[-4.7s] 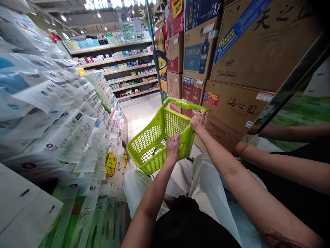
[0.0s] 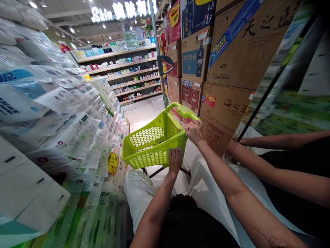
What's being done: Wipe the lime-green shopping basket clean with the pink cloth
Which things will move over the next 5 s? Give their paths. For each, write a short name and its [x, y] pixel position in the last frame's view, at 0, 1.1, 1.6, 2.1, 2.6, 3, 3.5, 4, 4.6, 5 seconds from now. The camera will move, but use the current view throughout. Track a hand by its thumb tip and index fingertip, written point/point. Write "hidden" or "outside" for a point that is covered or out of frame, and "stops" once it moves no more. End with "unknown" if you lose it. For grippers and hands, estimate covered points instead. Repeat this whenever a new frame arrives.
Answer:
lime-green shopping basket cart: [156, 143] [155, 143] [154, 144] [154, 143] [153, 144] [154, 144] [157, 142] [160, 141] [163, 140] [165, 141]
pink cloth: [177, 152] [180, 149] [172, 148] [170, 146] [164, 149] [161, 151] [162, 150] [159, 155] [152, 164] [146, 164]
left hand: [178, 154]/[179, 147] [182, 154]/[186, 150] [174, 155]/[179, 150] [172, 151]/[177, 148] [168, 152]/[170, 149] [164, 153]/[166, 150] [163, 154]/[166, 151] [159, 159]/[161, 155] [151, 165]/[153, 161] [144, 169]/[142, 163]
right hand: [186, 125]/[187, 131] [186, 125]/[186, 130] [185, 123]/[186, 128] [186, 123]/[186, 127] [186, 123]/[186, 127] [187, 122]/[188, 128] [190, 123]/[191, 128] [191, 124]/[192, 129] [193, 123]/[193, 128] [195, 124]/[196, 129]

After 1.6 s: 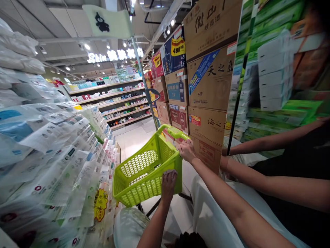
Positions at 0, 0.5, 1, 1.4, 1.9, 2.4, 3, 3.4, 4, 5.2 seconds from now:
lime-green shopping basket cart: [150, 171] [149, 170] [149, 171] [150, 171] [153, 169] [156, 167] [159, 166] [161, 166] [160, 166] [155, 164]
pink cloth: [170, 174] [168, 172] [162, 176] [158, 178] [159, 178] [156, 184] [150, 196] [142, 198] [137, 191] [174, 169]
left hand: [172, 181]/[176, 174] [170, 177]/[175, 172] [165, 179]/[167, 175] [161, 180]/[164, 176] [161, 182]/[163, 178] [156, 189]/[159, 184] [149, 198]/[151, 193] [140, 205]/[137, 198] [142, 195]/[135, 190] [176, 175]/[173, 167]
right hand: [179, 145]/[180, 150] [179, 144]/[180, 149] [180, 144]/[180, 149] [180, 144]/[182, 149] [183, 144]/[185, 150] [185, 145]/[186, 150] [186, 144]/[187, 148] [188, 144]/[190, 150] [187, 145]/[188, 150] [184, 146]/[185, 150]

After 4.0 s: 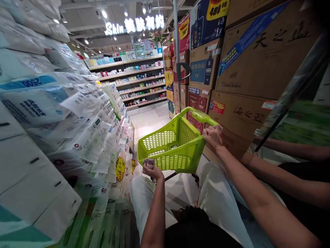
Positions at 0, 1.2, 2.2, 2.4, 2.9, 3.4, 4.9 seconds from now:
lime-green shopping basket cart: [173, 146] [168, 143] [174, 144] [175, 143] [179, 142] [180, 143] [181, 145]
pink cloth: [150, 163] [186, 151] [148, 161] [153, 159] [158, 164] [149, 154] [166, 175]
left hand: [154, 167]/[148, 162] [187, 157]/[186, 149] [148, 167]/[149, 158] [151, 165]/[154, 157] [156, 169]/[158, 161] [148, 157]/[148, 151] [169, 179]/[167, 175]
right hand: [205, 130]/[205, 135] [201, 130]/[201, 135] [205, 128]/[205, 129] [182, 141]/[183, 141] [180, 143]/[184, 147] [176, 153]/[178, 156] [178, 153]/[178, 156]

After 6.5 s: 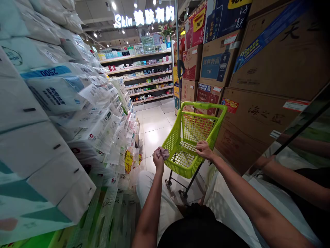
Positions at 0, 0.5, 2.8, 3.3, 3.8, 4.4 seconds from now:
lime-green shopping basket cart: [189, 143] [187, 143] [181, 139] [181, 138] [182, 139] [184, 140]
pink cloth: [163, 153] [171, 143] [170, 151] hidden hidden [165, 131]
left hand: [161, 153]/[158, 150] [169, 144]/[168, 138] [168, 146]/[166, 142] unknown
right hand: [195, 150]/[199, 154] [186, 162]/[190, 166] [193, 158]/[195, 163] [195, 158]/[196, 164] [198, 158]/[200, 164] [198, 156]/[197, 159]

